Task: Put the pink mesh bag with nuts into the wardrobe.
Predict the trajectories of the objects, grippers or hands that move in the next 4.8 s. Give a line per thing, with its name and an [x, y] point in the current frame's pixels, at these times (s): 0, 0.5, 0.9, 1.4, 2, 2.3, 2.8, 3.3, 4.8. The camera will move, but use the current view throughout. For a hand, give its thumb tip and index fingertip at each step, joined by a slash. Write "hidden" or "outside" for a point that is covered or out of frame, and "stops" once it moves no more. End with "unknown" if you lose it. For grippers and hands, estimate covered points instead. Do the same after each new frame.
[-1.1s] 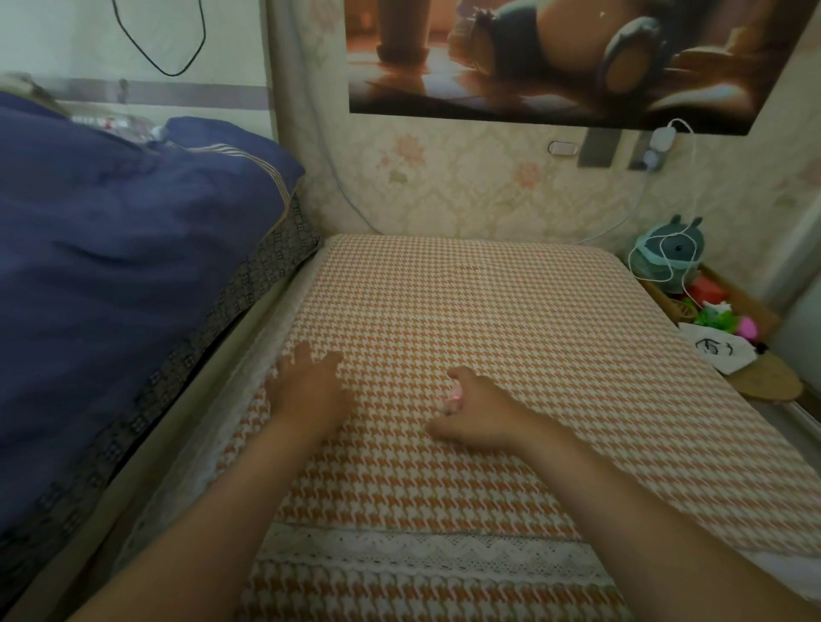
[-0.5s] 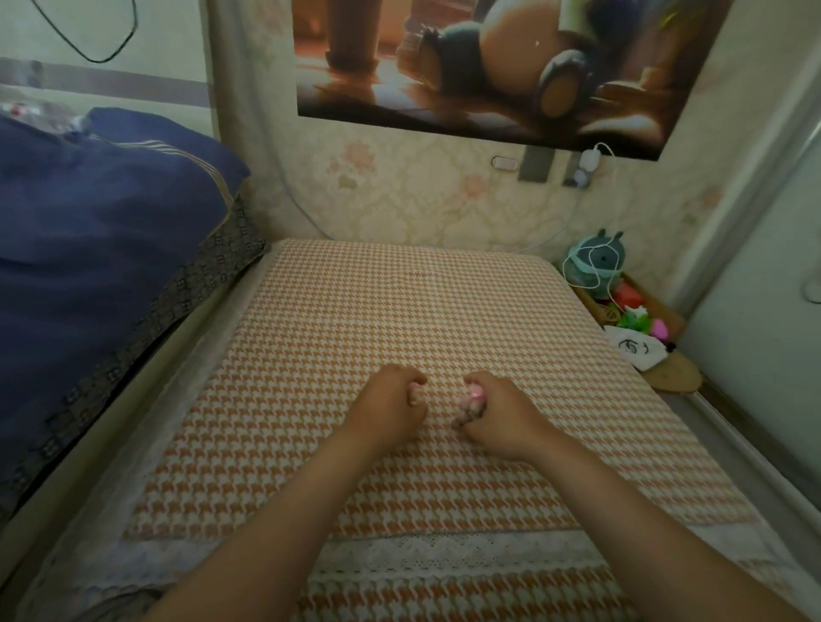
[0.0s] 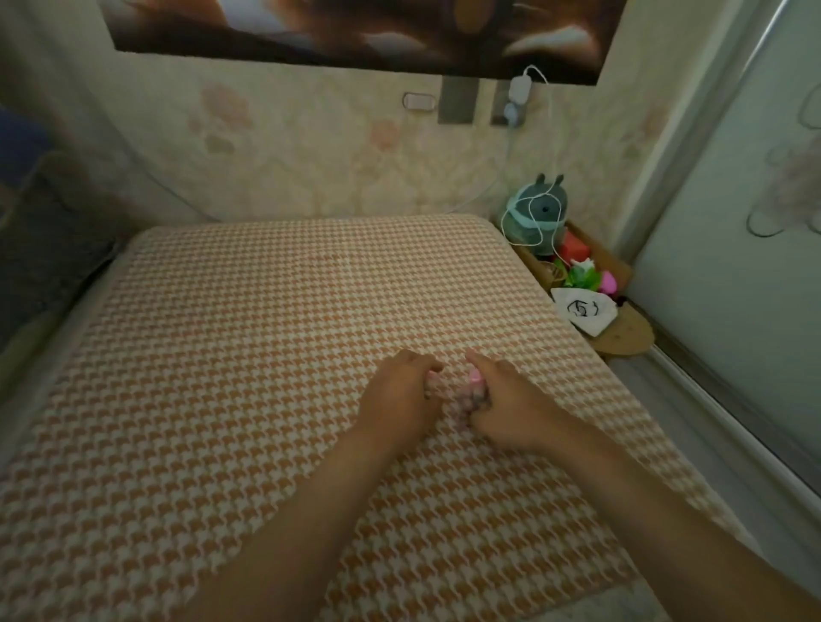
pink mesh bag of nuts: [473, 390] [468, 385] [689, 302] hidden hidden hidden hidden hidden hidden
pink mesh bag of nuts: [434, 386] [430, 386] [568, 302] outside hidden hidden hidden hidden hidden
left hand: [439, 390]/[440, 360] [435, 398]/[433, 358] [575, 330]/[585, 299] unknown
right hand: [464, 411]/[465, 349] [451, 395]/[463, 376] [684, 312]/[674, 307] unknown

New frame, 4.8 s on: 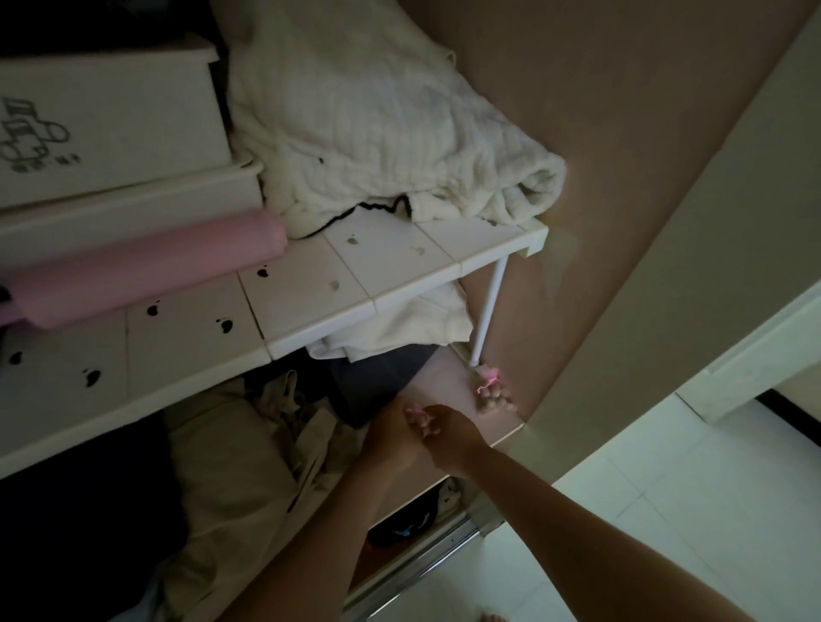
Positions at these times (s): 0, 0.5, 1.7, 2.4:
pink mesh bag of nuts: [419, 419] [438, 390] hidden hidden
left hand: [418, 424]/[420, 412] [454, 395]/[445, 385] unknown
right hand: [431, 435]/[425, 415] [465, 414]/[452, 398] unknown

